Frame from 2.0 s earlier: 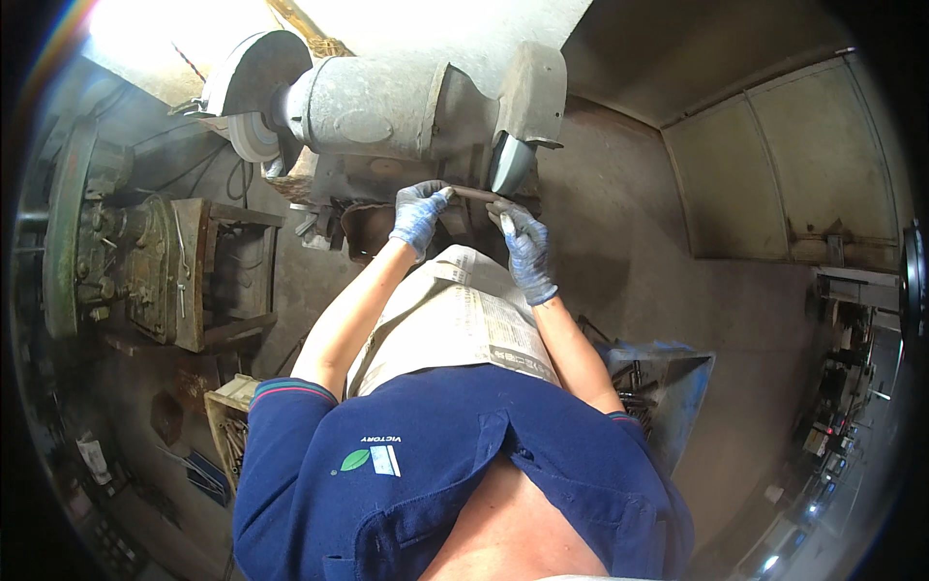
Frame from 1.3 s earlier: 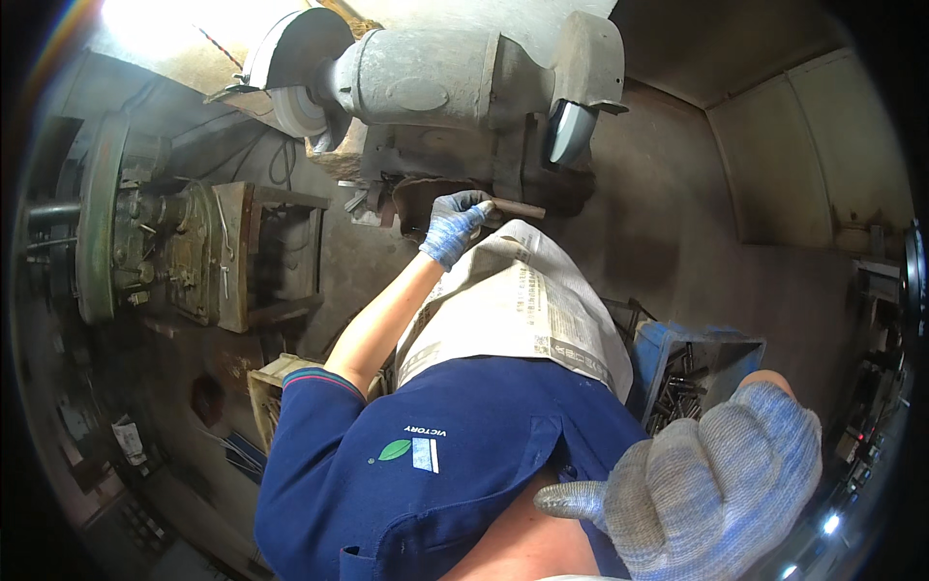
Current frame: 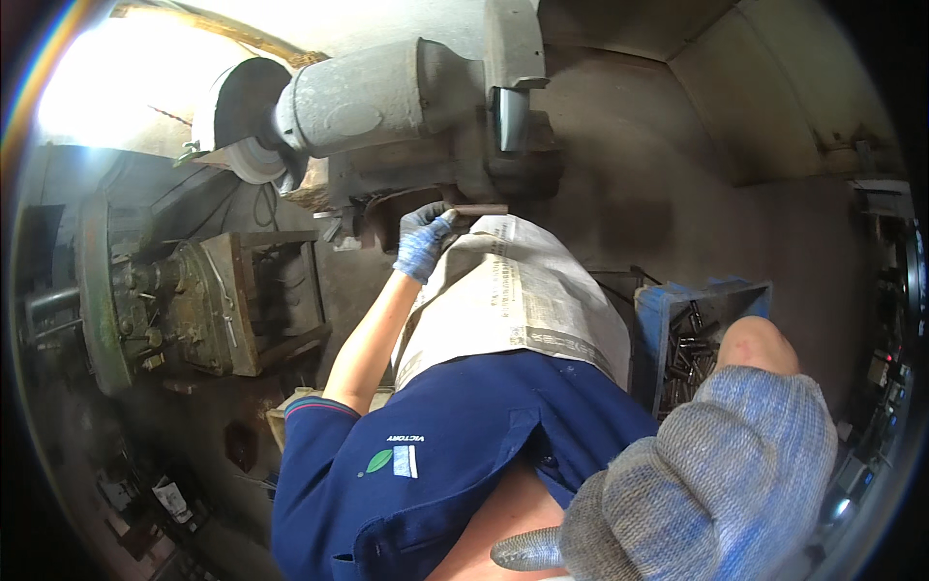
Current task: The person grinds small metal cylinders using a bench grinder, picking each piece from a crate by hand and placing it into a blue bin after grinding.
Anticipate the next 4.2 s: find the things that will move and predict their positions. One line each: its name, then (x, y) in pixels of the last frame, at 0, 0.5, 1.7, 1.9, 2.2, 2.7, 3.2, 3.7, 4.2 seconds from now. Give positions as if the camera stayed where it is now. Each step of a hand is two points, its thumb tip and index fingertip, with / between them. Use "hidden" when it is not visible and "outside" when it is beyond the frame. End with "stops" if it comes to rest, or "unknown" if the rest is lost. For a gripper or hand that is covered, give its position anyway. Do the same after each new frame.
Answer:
small metal cylinder with holes: (478, 209) (490, 214) (554, 237) (543, 231) (521, 214) (521, 170) (519, 159) (489, 159) (517, 214)
left hand: (448, 211)/(450, 210) (461, 218)/(466, 211) (515, 239)/(520, 233) (503, 236)/(507, 224) (484, 224)/(489, 214) (494, 172)/(498, 171) (496, 157)/(500, 157) (463, 159)/(468, 162) (479, 220)/(483, 206)
right hand: (529, 472)/(559, 450) (544, 340)/(566, 308) (554, 295)/(578, 255) (547, 282)/(567, 247) (525, 261)/(546, 227) (544, 199)/(542, 183) (540, 178)/(541, 166) (513, 176)/(510, 166) (525, 278)/(543, 231)

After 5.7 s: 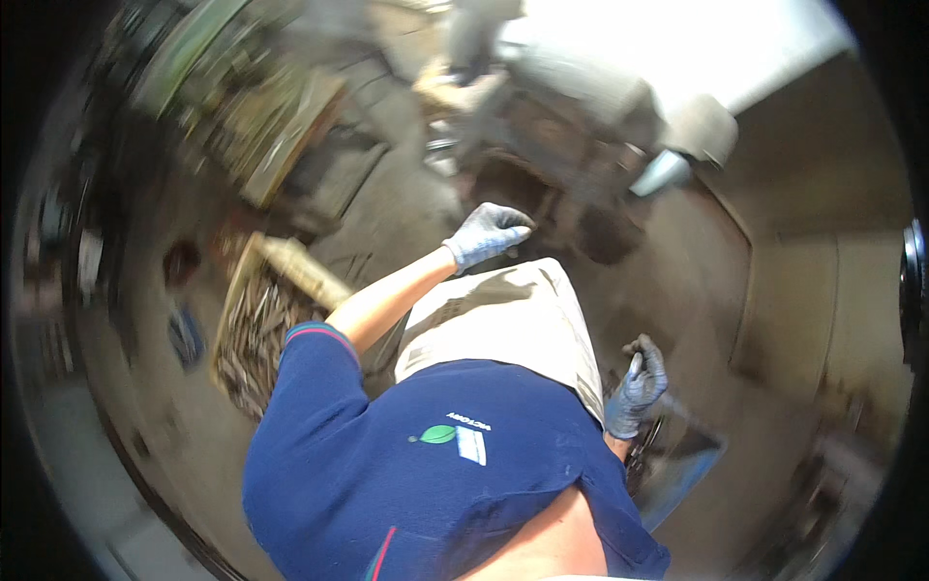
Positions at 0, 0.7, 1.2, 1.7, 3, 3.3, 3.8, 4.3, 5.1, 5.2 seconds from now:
small metal cylinder with holes: hidden hidden hidden hidden (653, 271) (659, 257) (671, 238) (652, 222) stops
left hand: (528, 237)/(530, 232) (259, 352)/(253, 344) (289, 362)/(285, 347) (296, 371)/(295, 360) (622, 252)/(624, 246) (637, 240)/(641, 237) (653, 224)/(656, 225) (637, 210)/(641, 212) (629, 202)/(631, 206) (628, 201)/(630, 204)
right hand: (641, 360)/(646, 346) (603, 306)/(598, 292) (619, 317)/(613, 307) (612, 325)/(609, 311) (644, 315)/(667, 297) (650, 300)/(667, 284) (671, 273)/(679, 263) (665, 256)/(664, 245) (658, 249)/(655, 240) (657, 247)/(654, 239)

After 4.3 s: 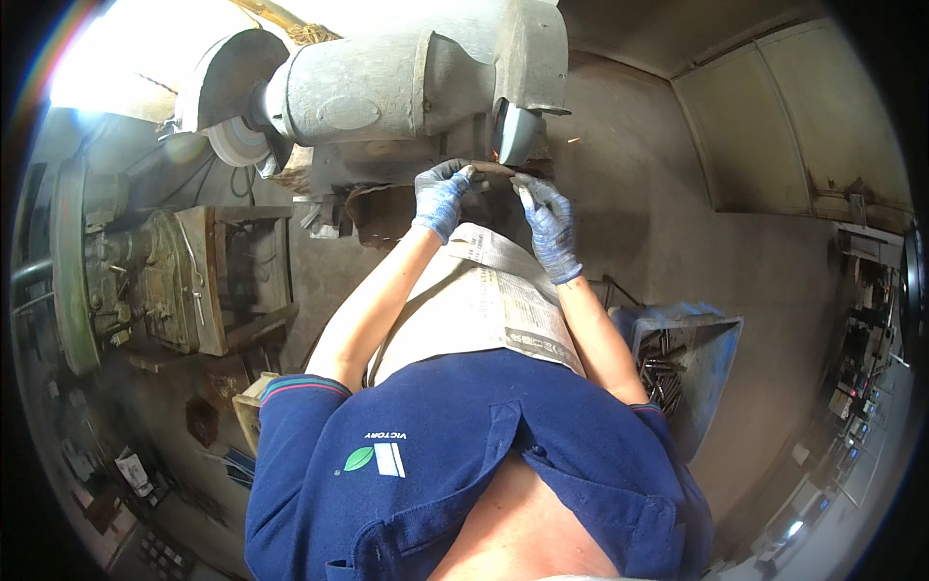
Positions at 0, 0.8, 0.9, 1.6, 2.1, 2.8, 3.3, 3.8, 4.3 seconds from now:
small metal cylinder with holes: (492, 168) (489, 168) (487, 167) (507, 207) (510, 203) (519, 172) (488, 168) (493, 166) (506, 199)
left hand: (473, 167)/(477, 166) (463, 163)/(468, 164) (461, 163)/(466, 164) (465, 213)/(469, 200) (477, 198)/(478, 198) (495, 169)/(499, 168) (466, 165)/(471, 166) (471, 163)/(475, 165) (469, 198)/(473, 189)
right hand: (523, 191)/(517, 180) (514, 187)/(508, 179) (512, 186)/(506, 179) (523, 270)/(537, 226) (527, 262)/(537, 225) (547, 199)/(542, 184) (517, 191)/(513, 180) (520, 189)/(516, 180) (521, 248)/(528, 218)

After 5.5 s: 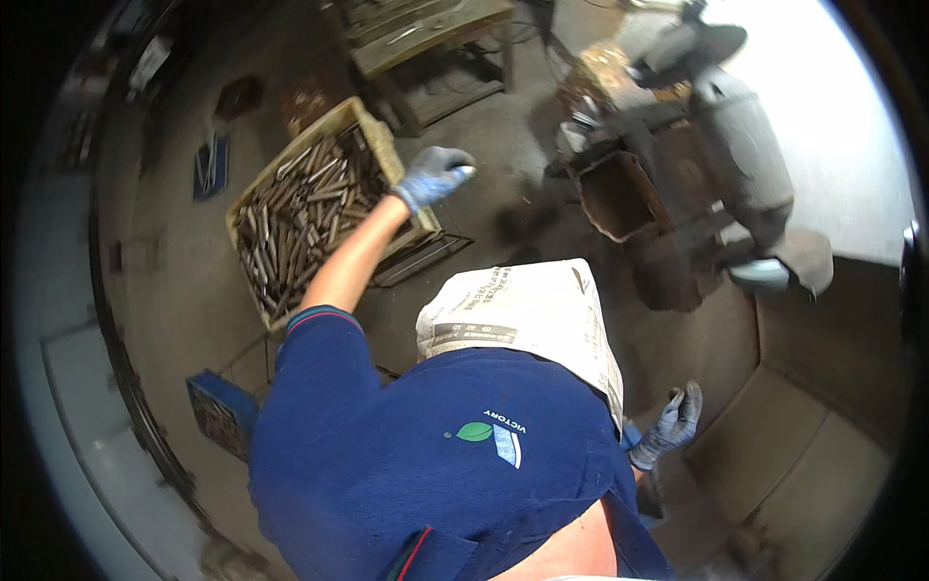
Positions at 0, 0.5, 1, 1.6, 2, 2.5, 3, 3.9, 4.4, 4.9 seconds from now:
small metal cylinder with holes: hidden hidden (367, 155) (649, 286) (663, 299) (666, 285) (713, 297) (720, 289) (715, 278) (715, 269)
left hand: (473, 167)/(472, 163) (317, 192)/(319, 182) (361, 167)/(359, 155) (675, 276)/(679, 274) (679, 289)/(682, 296) (687, 280)/(683, 286) (698, 272)/(699, 272) (714, 271)/(715, 275) (712, 262)/(712, 264) (711, 250)/(710, 254)
right hand: (678, 400)/(688, 390) (680, 338)/(685, 327) (668, 352)/(674, 341) (640, 322)/(655, 299) (650, 331)/(670, 312) (665, 310)/(672, 300) (706, 326)/(713, 318) (715, 318)/(721, 312) (715, 311)/(717, 302) (714, 302)/(711, 292)

